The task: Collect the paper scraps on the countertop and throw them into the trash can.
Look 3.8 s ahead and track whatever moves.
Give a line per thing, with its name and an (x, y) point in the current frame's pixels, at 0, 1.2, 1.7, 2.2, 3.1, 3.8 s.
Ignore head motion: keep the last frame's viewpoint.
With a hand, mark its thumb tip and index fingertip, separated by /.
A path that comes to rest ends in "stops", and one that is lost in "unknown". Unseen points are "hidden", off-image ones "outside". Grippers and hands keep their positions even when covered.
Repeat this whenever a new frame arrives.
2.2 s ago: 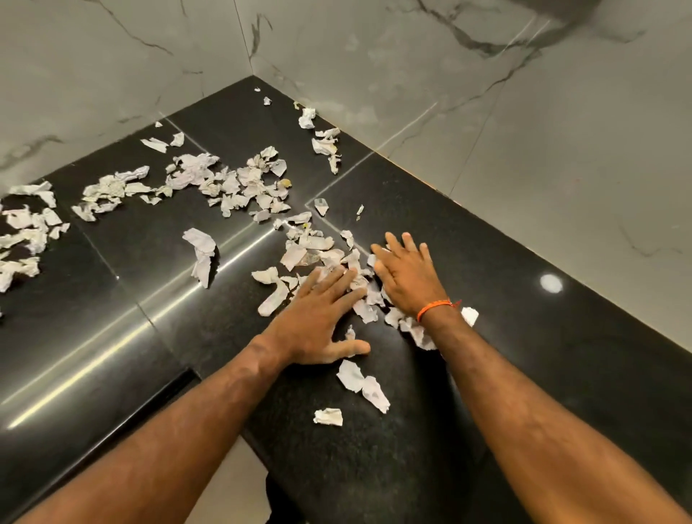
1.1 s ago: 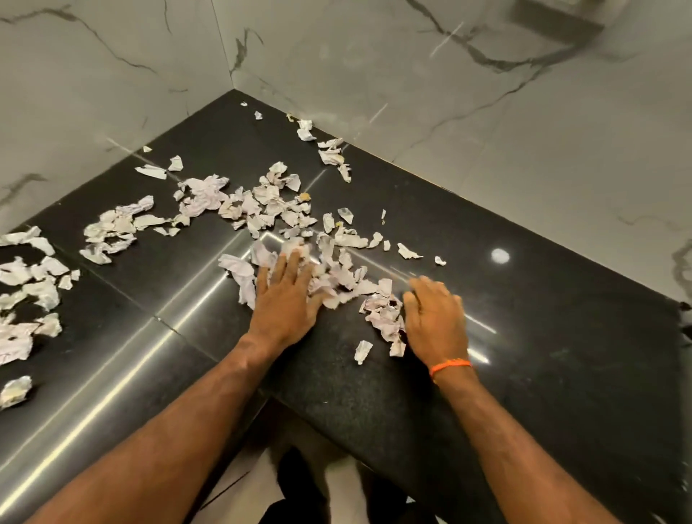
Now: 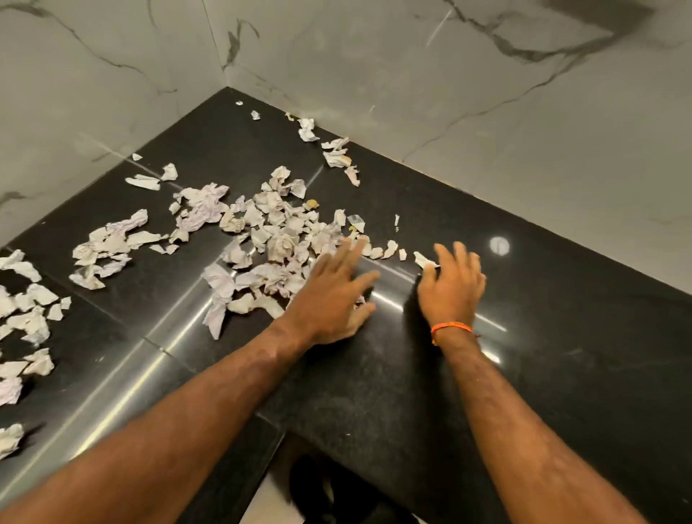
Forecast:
bunch of white paper scraps: (283, 243) (267, 248) (259, 227) (255, 233) (244, 274) (236, 288)
left hand: (373, 306)/(378, 271) (295, 191)/(292, 168) (247, 175)/(224, 141) (205, 152)/(204, 145) (222, 226)/(214, 216) (101, 291)/(66, 284)
right hand: (430, 268)/(437, 249) (290, 175)/(281, 165) (247, 129)/(235, 119) (231, 147)/(217, 146) (219, 216)/(212, 220) (137, 249)/(132, 223)

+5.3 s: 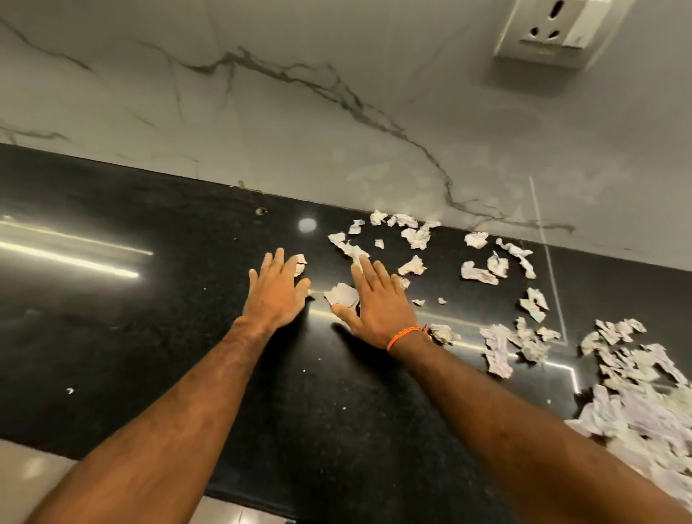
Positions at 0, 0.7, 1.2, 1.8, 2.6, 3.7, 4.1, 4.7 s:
bunch of white paper scraps: (487, 303) (447, 276) (458, 287) (482, 320) (605, 372) (673, 429) (687, 442) (680, 419)
left hand: (305, 280)/(295, 255) (388, 261)/(376, 236) (413, 244)/(397, 223) (476, 259)/(470, 233) (468, 330)/(440, 296) (616, 390)/(612, 360) (656, 459)/(649, 409) (672, 410)/(652, 385)
right hand: (338, 304)/(355, 267) (396, 233)/(395, 216) (450, 239)/(454, 241) (502, 260)/(495, 262) (481, 309)/(475, 284) (606, 445)/(643, 417) (658, 463)/outside (658, 436)/(679, 438)

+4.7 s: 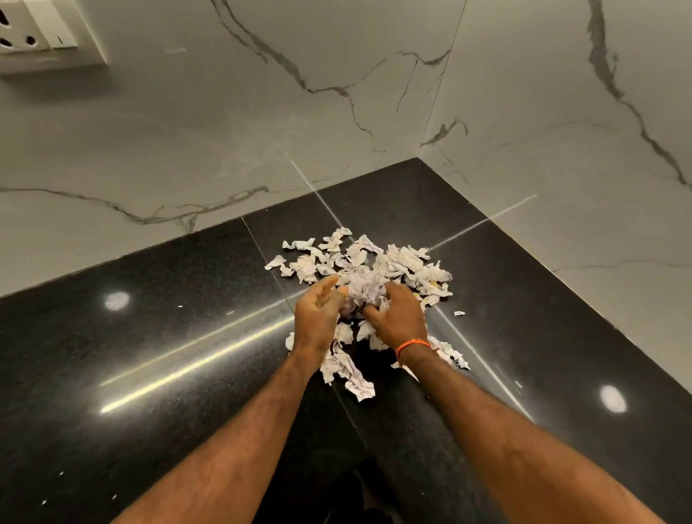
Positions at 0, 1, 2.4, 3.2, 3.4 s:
bunch of white paper scraps: (363, 287) (352, 292) (360, 271) (187, 299) (52, 375)
left hand: (347, 288)/(339, 276) (323, 271)/(333, 269) (346, 252)/(356, 254) (139, 291)/(162, 279) outside/(7, 363)
right hand: (363, 306)/(376, 298) (388, 262)/(381, 268) (371, 259)/(368, 253) (186, 284)/(176, 280) (31, 364)/(23, 361)

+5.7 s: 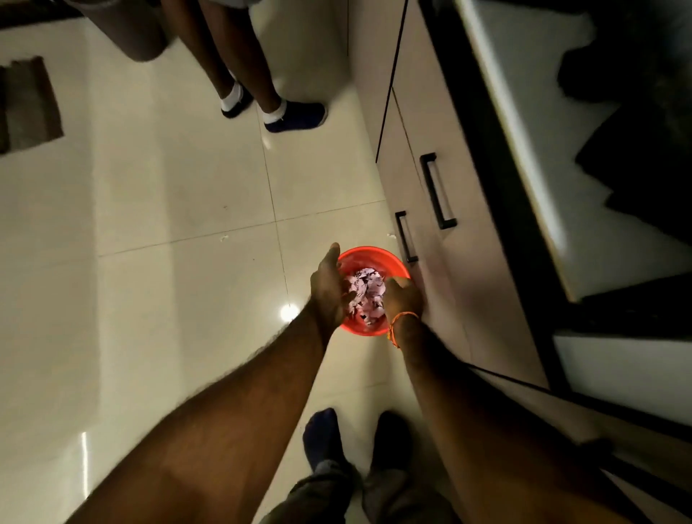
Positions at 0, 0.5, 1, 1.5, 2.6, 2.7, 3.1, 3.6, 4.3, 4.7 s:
left hand: (340, 248)/(357, 261) (549, 143)/(487, 229) unknown
right hand: (387, 281)/(379, 285) (532, 353)/(503, 286) unknown

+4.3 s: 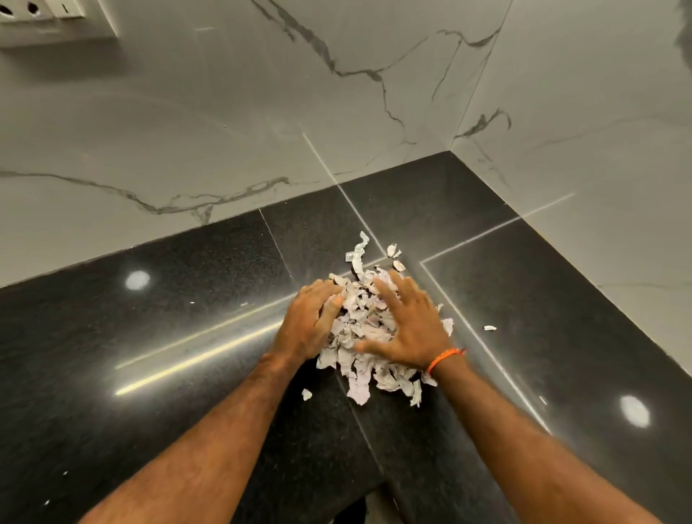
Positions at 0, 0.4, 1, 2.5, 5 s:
bunch of white paper scraps: (365, 330) (349, 319) (338, 303) (339, 300) hidden
left hand: (338, 294)/(345, 287) (333, 295)/(344, 285) (348, 282)/(344, 278) (331, 288)/(328, 273) unknown
right hand: (359, 344)/(376, 279) (355, 327)/(356, 302) (338, 277)/(360, 257) (339, 296)/(348, 277) unknown

